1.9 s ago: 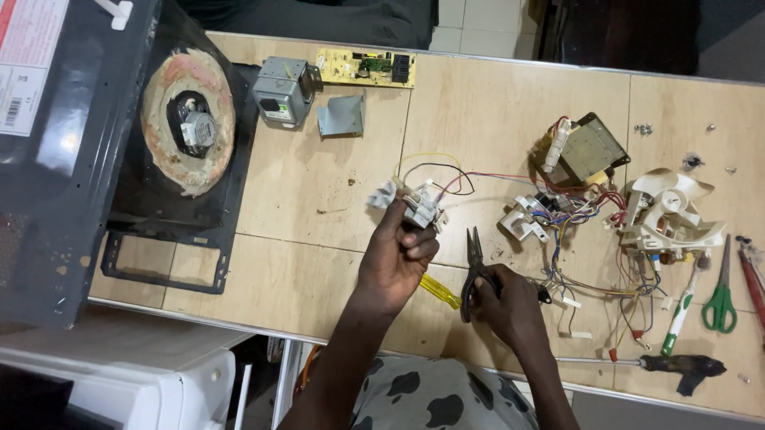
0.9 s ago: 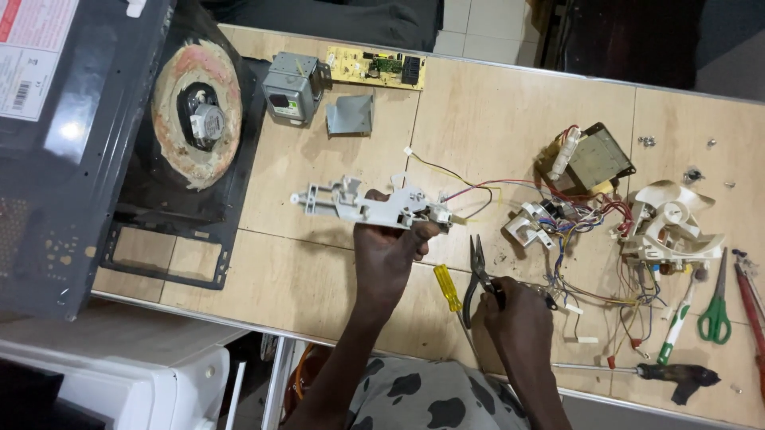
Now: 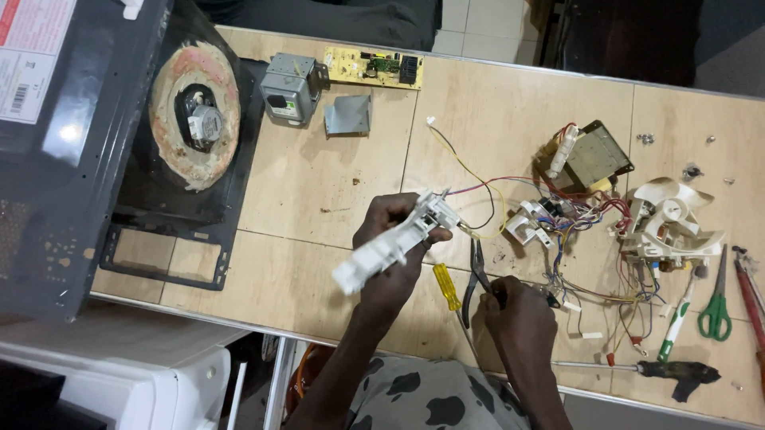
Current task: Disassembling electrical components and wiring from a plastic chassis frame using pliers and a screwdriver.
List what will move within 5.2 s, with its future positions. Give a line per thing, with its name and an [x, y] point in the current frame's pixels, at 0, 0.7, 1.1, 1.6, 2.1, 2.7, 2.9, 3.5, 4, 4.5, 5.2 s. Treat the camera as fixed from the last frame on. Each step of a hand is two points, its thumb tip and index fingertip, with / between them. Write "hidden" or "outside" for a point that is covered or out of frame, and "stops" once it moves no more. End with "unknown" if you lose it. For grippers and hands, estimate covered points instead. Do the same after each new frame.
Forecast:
white plastic switch bracket: [394, 242] [411, 267] [420, 259] [420, 256] [422, 245] [415, 243] [416, 241] [418, 242] [419, 236] [409, 230] [388, 239]
yellow-handled screwdriver: [441, 275] [495, 288] [533, 312] [480, 285] [465, 271] [458, 270] [458, 268] [458, 270] [466, 274] [447, 311] [442, 319]
left hand: [442, 230]/[420, 208] [411, 235]/[422, 230] [431, 249]/[412, 233] [440, 239]/[439, 218] [434, 233]/[439, 228] [444, 235]/[438, 227] [444, 234]/[440, 223] [446, 232]/[432, 233] [442, 228]/[435, 221] [416, 243]/[410, 179] [418, 251]/[410, 214]
right hand: [489, 297]/[492, 293] [473, 294]/[489, 285] [531, 326]/[528, 307] [478, 296]/[470, 271] [473, 297]/[464, 270] [462, 295]/[455, 265] [461, 295]/[453, 263] [460, 295]/[454, 266] [473, 286]/[456, 264] [452, 334]/[456, 344] [483, 322]/[495, 287]

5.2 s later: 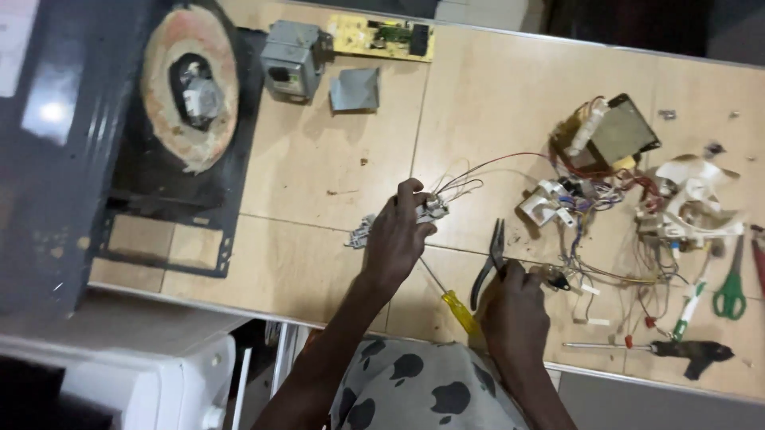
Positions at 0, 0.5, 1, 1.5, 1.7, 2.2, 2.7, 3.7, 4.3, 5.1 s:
white plastic switch bracket: [400, 220] [407, 216] [402, 218] [426, 221] [423, 220] [472, 221] [405, 205] [422, 217] [424, 217] [431, 217]
yellow-handled flat screwdriver with dark shaft: hidden hidden outside outside outside outside outside [737, 261] [704, 287] hidden
multicoloured wiring harness: [604, 233] [604, 233] [604, 233] [604, 233] [604, 233] [604, 233] [604, 233] [604, 233] [589, 255] [595, 256]
left hand: [431, 232]/[424, 194] [440, 223]/[438, 194] [435, 223]/[430, 196] [452, 228]/[440, 200] [449, 228]/[434, 203] [505, 232]/[492, 201] [440, 207]/[430, 182] [457, 215]/[437, 195] [457, 218]/[438, 192] [452, 220]/[441, 195]
right hand: [496, 304]/[509, 269] [500, 286]/[506, 265] outside outside outside outside outside [690, 252]/[688, 257] [671, 287]/[664, 270] [645, 271]/[652, 255]

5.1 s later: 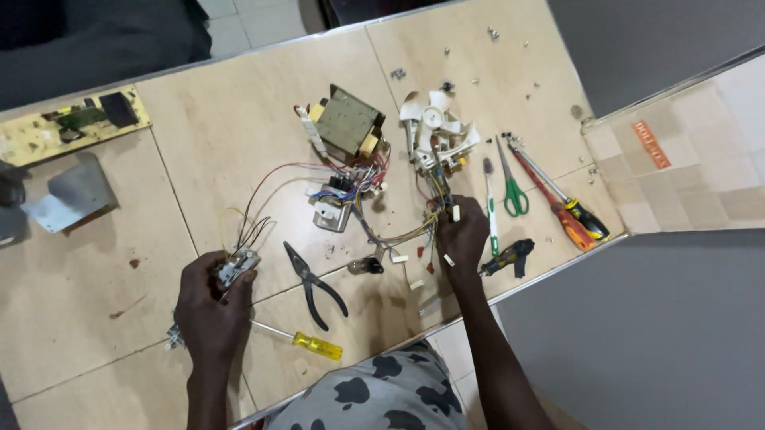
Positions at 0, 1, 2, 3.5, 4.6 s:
white plastic switch bracket: [222, 284] [224, 282] [236, 277] [206, 293] [193, 300]
yellow-handled flat screwdriver with dark shaft: hidden [569, 131] [451, 259] [287, 285] [282, 281]
multicoloured wiring harness: [394, 229] [390, 204] stops
left hand: [247, 274]/[223, 256] [248, 273]/[226, 256] [268, 259]/[250, 245] [242, 269]/[224, 255] [222, 272]/[223, 260]
right hand: [446, 213]/[444, 198] [547, 139]/[544, 133] [467, 263]/[460, 231] [293, 297]/[284, 271] [298, 295]/[286, 275]

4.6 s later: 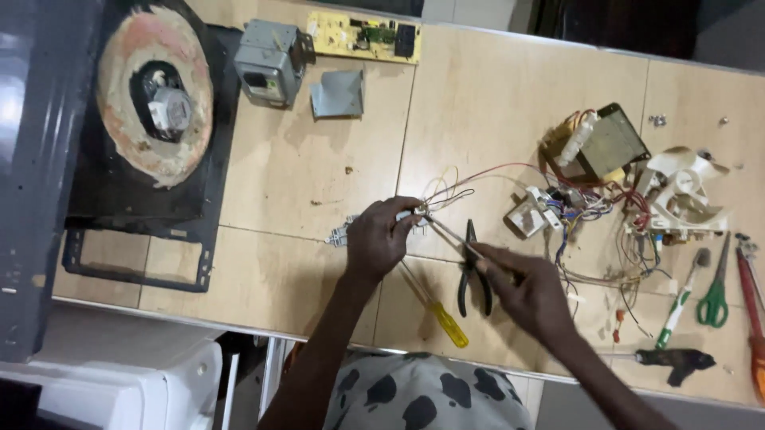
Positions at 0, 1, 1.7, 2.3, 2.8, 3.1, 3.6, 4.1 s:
yellow-handled flat screwdriver with dark shaft: [476, 253] [479, 232] [481, 237] [469, 241] [469, 243] [440, 220] [453, 254] [456, 261]
left hand: [419, 216]/[421, 206] [416, 217]/[419, 204] [416, 219]/[418, 206] [412, 222]/[413, 209] [414, 221]/[418, 211] [409, 228]/[420, 208] [412, 229]/[420, 214] [400, 233]/[398, 206]
right hand: [477, 273]/[471, 249] [486, 251]/[471, 240] [486, 248]/[470, 237] [486, 265]/[467, 243] [477, 244]/[463, 234] [471, 232]/[465, 230] [467, 288]/[457, 259] [460, 274]/[454, 247]

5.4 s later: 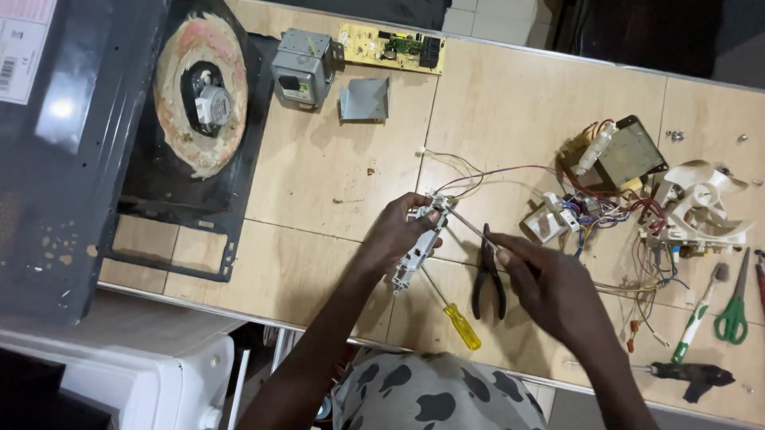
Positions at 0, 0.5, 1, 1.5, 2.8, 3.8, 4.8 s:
yellow-handled flat screwdriver with dark shaft: [495, 245] [504, 240] [503, 237] [503, 245] [505, 252] [488, 270] [472, 277]
left hand: [437, 216]/[432, 205] [437, 215]/[432, 204] [435, 216]/[432, 210] [435, 216]/[432, 206] [436, 220]/[440, 209] [451, 221]/[445, 213] [444, 231]/[445, 212]
right hand: [505, 257]/[491, 239] [516, 244]/[502, 232] [516, 247]/[493, 236] [516, 250]/[495, 237] [517, 259]/[499, 243] [492, 283]/[485, 256] [471, 282]/[464, 256]

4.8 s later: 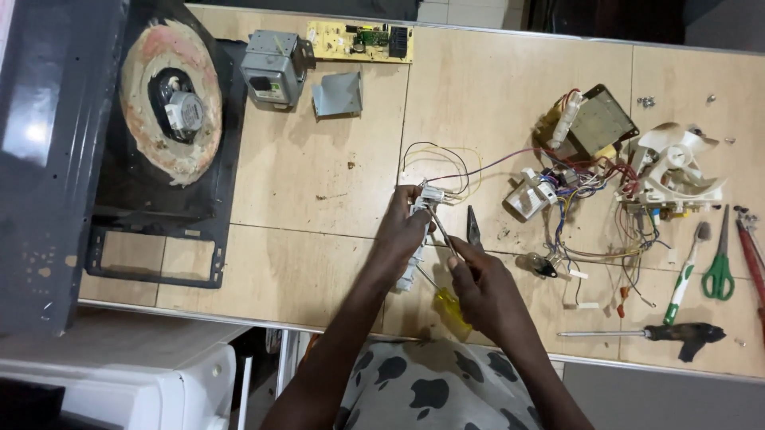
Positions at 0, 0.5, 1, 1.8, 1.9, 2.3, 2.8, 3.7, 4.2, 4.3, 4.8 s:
white plastic switch bracket: [417, 233] [414, 222] [404, 228] [407, 232] [408, 232] [405, 233] [402, 227] [408, 206] stops
yellow-handled flat screwdriver with dark shaft: [457, 256] [465, 254] [492, 237] [495, 206] stops
left hand: [427, 213]/[426, 195] [428, 201]/[424, 196] [417, 208]/[419, 201] [422, 220]/[419, 199] [419, 222]/[419, 197] [418, 219]/[418, 190] [412, 215]/[405, 195] [400, 206]/[402, 198] [399, 206]/[401, 200] stops
right hand: [456, 260]/[448, 237] [463, 257]/[453, 273] [478, 246]/[498, 245] [428, 211]/[431, 194] [422, 209]/[428, 195] [421, 207]/[427, 192] [427, 213]/[428, 184] [424, 200]/[424, 209] [426, 195]/[425, 204] [436, 187]/[424, 196] [432, 194]/[431, 203]

